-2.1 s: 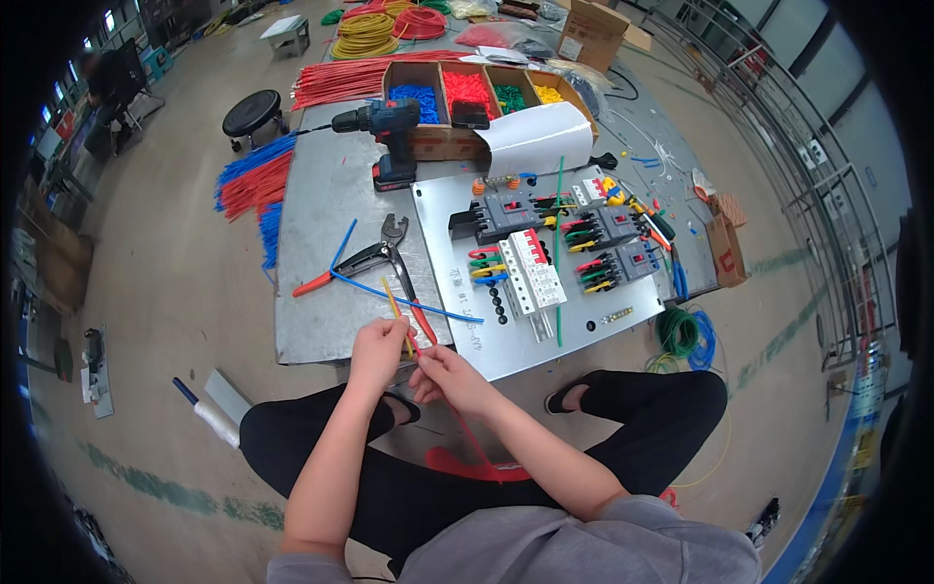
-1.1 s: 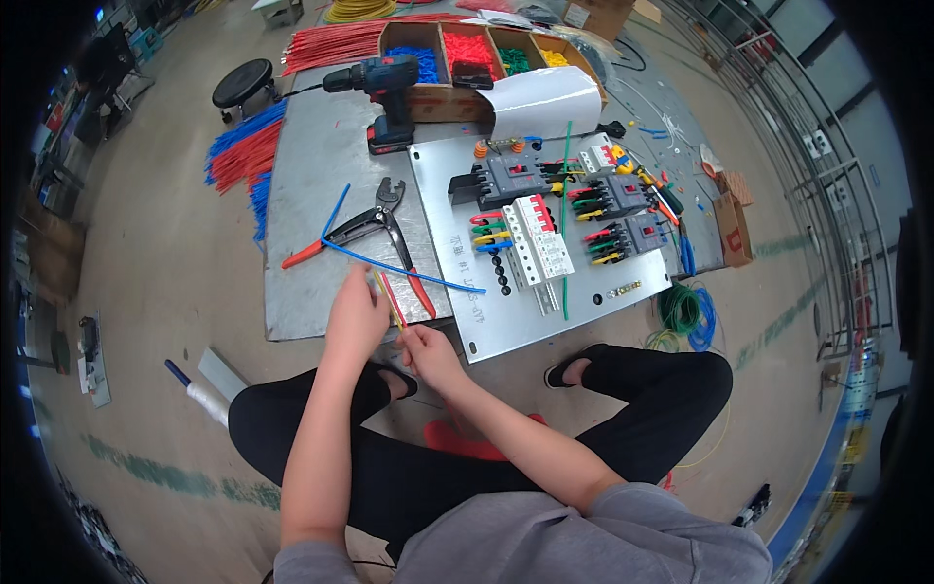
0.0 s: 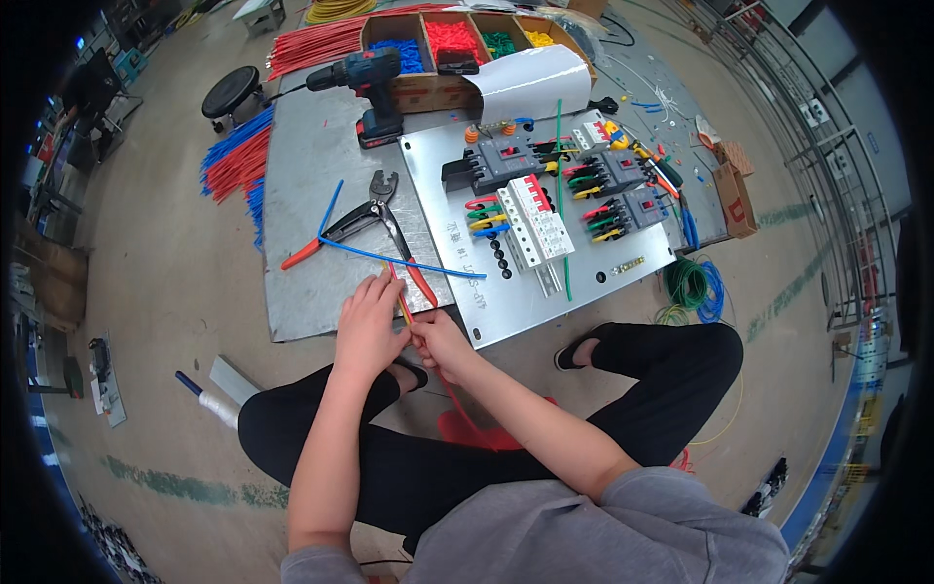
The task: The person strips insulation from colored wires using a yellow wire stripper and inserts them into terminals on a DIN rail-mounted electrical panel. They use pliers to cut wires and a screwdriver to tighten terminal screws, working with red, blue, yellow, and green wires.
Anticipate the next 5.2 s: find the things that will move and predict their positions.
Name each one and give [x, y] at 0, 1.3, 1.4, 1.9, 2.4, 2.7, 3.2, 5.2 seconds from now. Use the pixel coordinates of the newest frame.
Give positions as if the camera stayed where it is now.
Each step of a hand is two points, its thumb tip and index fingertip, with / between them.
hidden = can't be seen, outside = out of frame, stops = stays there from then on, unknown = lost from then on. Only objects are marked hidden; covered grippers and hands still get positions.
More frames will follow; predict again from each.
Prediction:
yellow wire: [410, 323] [413, 313] [414, 313] [411, 314] [409, 307] [400, 291] hidden [345, 323]
red wire: [430, 358] [444, 348] [444, 349] [445, 349] [433, 348] [424, 348] [393, 312] [457, 246]
left hand: [405, 325]/[399, 284] [407, 318]/[401, 270] [408, 317]/[401, 270] [408, 319]/[402, 274] [405, 296]/[398, 272] [404, 295]/[392, 274] [398, 293]/[391, 271] [280, 257]/[300, 298]
right hand: [411, 322]/[411, 330] [422, 319]/[413, 332] [422, 318]/[413, 331] [421, 317]/[409, 330] [417, 313]/[417, 329] [406, 311]/[405, 326] [404, 311]/[395, 327] [475, 276]/[463, 278]

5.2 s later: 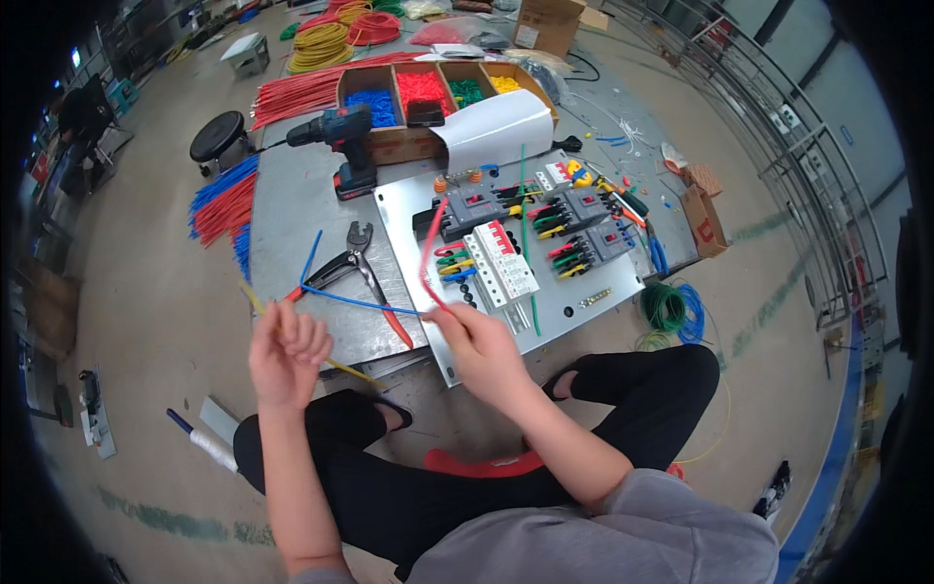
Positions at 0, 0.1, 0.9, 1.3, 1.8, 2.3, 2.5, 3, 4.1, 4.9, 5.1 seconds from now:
yellow wire: [327, 362] [323, 360] [366, 350] [374, 355] [380, 369] [381, 362] [381, 364] [383, 368] [371, 353] [374, 355] [351, 319]
red wire: [429, 291] [417, 287] [356, 274] stops
green wire: [524, 239] [524, 239] [529, 240] [515, 290] [427, 395] [411, 382] [412, 388] [413, 388] [401, 384] [404, 393] [404, 394]
left hand: [268, 302]/[286, 339] [259, 301]/[278, 338] [350, 300]/[369, 310] [370, 322]/[380, 307] [351, 327]/[374, 327] [349, 319]/[366, 316] [349, 320]/[364, 317] [353, 320]/[364, 322] [354, 314]/[363, 322] [373, 372]/[368, 332] [374, 368]/[368, 332]
right hand: [442, 317]/[433, 319] [420, 302]/[414, 304] [526, 248]/[538, 253] [518, 305]/[525, 321] [449, 420]/[448, 412] [391, 369]/[389, 373] [392, 374]/[386, 376] [394, 376]/[385, 373] [373, 360]/[371, 372] [381, 364]/[376, 376] [381, 360]/[378, 377]

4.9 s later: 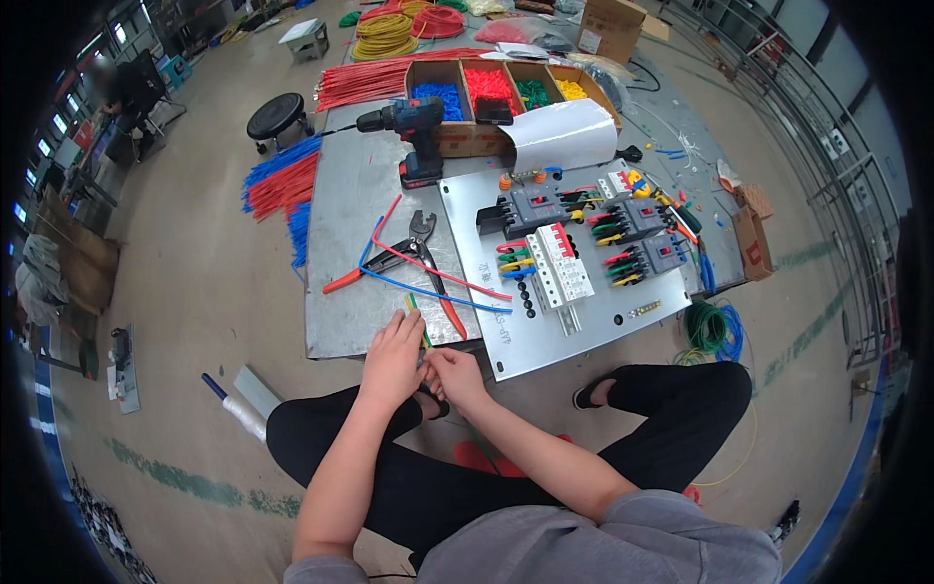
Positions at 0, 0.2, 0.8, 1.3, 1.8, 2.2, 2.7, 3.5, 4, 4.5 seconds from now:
yellow wire: [423, 343] [404, 306] [417, 330] [428, 350] [428, 340] [430, 336] [429, 341] [429, 342] stops
green wire: [448, 384] [447, 384] [448, 385] [446, 383] [446, 380] [447, 379] [449, 380] [443, 370] [435, 361] [433, 358]
left hand: [421, 360]/[420, 320] [421, 356]/[420, 320] [426, 357]/[427, 319] [429, 358]/[428, 317] [426, 350]/[429, 312] [427, 351]/[427, 312] [427, 350]/[429, 314] [429, 336]/[426, 310] [429, 338]/[425, 312] [427, 329]/[425, 312]
right hand: [429, 353]/[422, 364] [429, 349]/[424, 366] [431, 347]/[429, 359] [439, 355]/[438, 355] [437, 350]/[434, 350] [438, 347]/[434, 352] [441, 349]/[437, 355] [438, 364]/[439, 369] [432, 352]/[439, 351] [417, 368]/[415, 363]

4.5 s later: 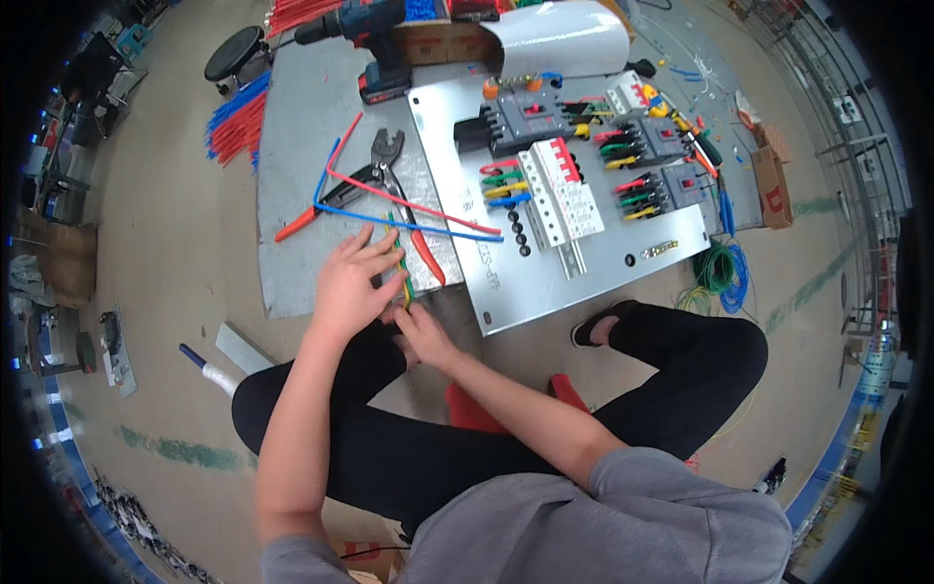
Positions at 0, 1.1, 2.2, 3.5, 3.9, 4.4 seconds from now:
yellow wire: [406, 296] [398, 243] [409, 205] stops
green wire: [412, 304] [450, 264] [524, 230] [587, 332] [596, 339] [608, 291]
left hand: [400, 273]/[396, 251] [391, 190]/[410, 232] [493, 182]/[533, 179] [605, 362]/[604, 351] [605, 366]/[613, 351] [582, 308]/[604, 280]
right hand: [394, 314]/[394, 306] [525, 304]/[522, 277] [578, 290]/[570, 281] [648, 275]/[636, 326] [686, 328]/[652, 329] [715, 201]/[674, 168]

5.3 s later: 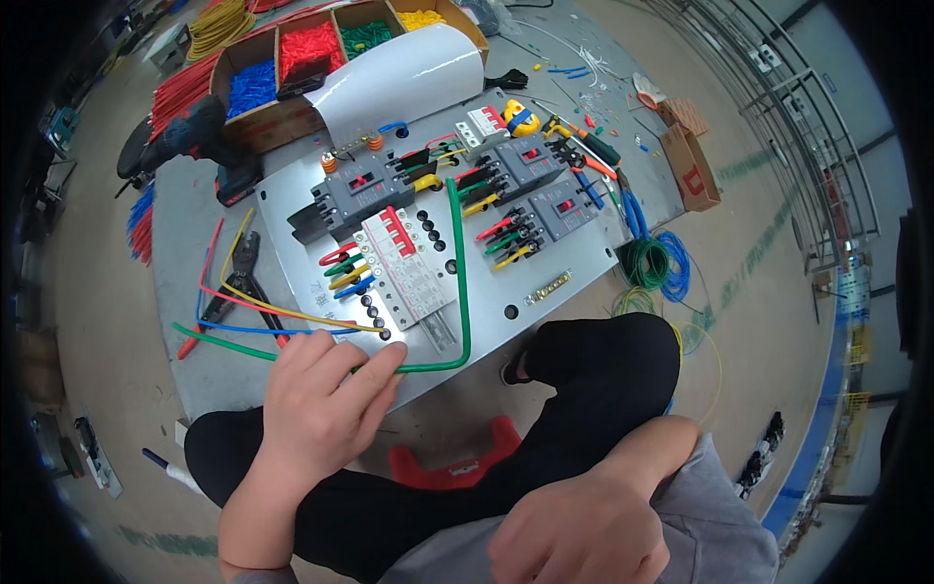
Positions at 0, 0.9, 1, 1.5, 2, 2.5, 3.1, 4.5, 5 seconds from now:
yellow wire: [270, 308] [270, 308] [270, 308] [270, 308] [270, 308] [270, 308] [273, 309] [199, 298] [199, 298]
red wire: [244, 304] [244, 304] [244, 304] [244, 304] [244, 304] [244, 304] [223, 296] [202, 283] [202, 283]
green wire: [397, 369] [403, 384] [411, 378] [420, 317] [395, 345] [238, 295] [266, 285] [213, 276] [213, 276]
blue wire: [245, 330] [245, 330] [245, 330] [245, 330] [245, 330] [245, 330] [244, 328] [213, 293] [213, 293]
left hand: [387, 378]/[397, 350] [389, 398]/[397, 374] [391, 393]/[395, 369] [335, 367]/[335, 340] [355, 377]/[351, 366] [243, 306]/[235, 308] [264, 336]/[274, 304] [397, 411]/[412, 370] [395, 407]/[425, 377]
right hand: outside [438, 330]/[448, 346] [469, 303]/[471, 332] [507, 181]/[492, 198] [420, 305]/[401, 292] [486, 250]/[474, 237] [576, 272]/[566, 265] [568, 281]/[565, 287] [567, 280]/[554, 278]

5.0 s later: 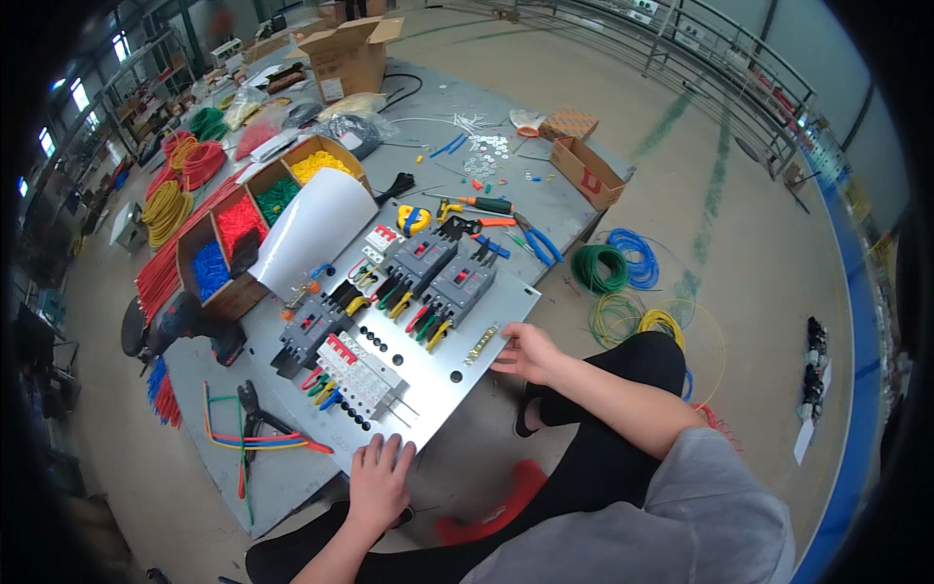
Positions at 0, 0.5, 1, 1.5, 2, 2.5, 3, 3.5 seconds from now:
yellow tape measure: [414, 219] [414, 219] [414, 219] [422, 220] [432, 194] [460, 176] stops
left hand: [399, 478]/[411, 447] [401, 489]/[419, 456] [403, 480]/[424, 444] [407, 477]/[427, 437] [407, 484]/[422, 440] [416, 485]/[422, 441] [417, 484]/[428, 437] [416, 484]/[424, 447]
right hand: [504, 329]/[496, 332] [516, 335]/[506, 335] [517, 342]/[524, 354] [434, 220]/[440, 206] [438, 209]/[439, 184] [409, 203]/[402, 200] [385, 206]/[392, 207] [392, 203]/[397, 203]

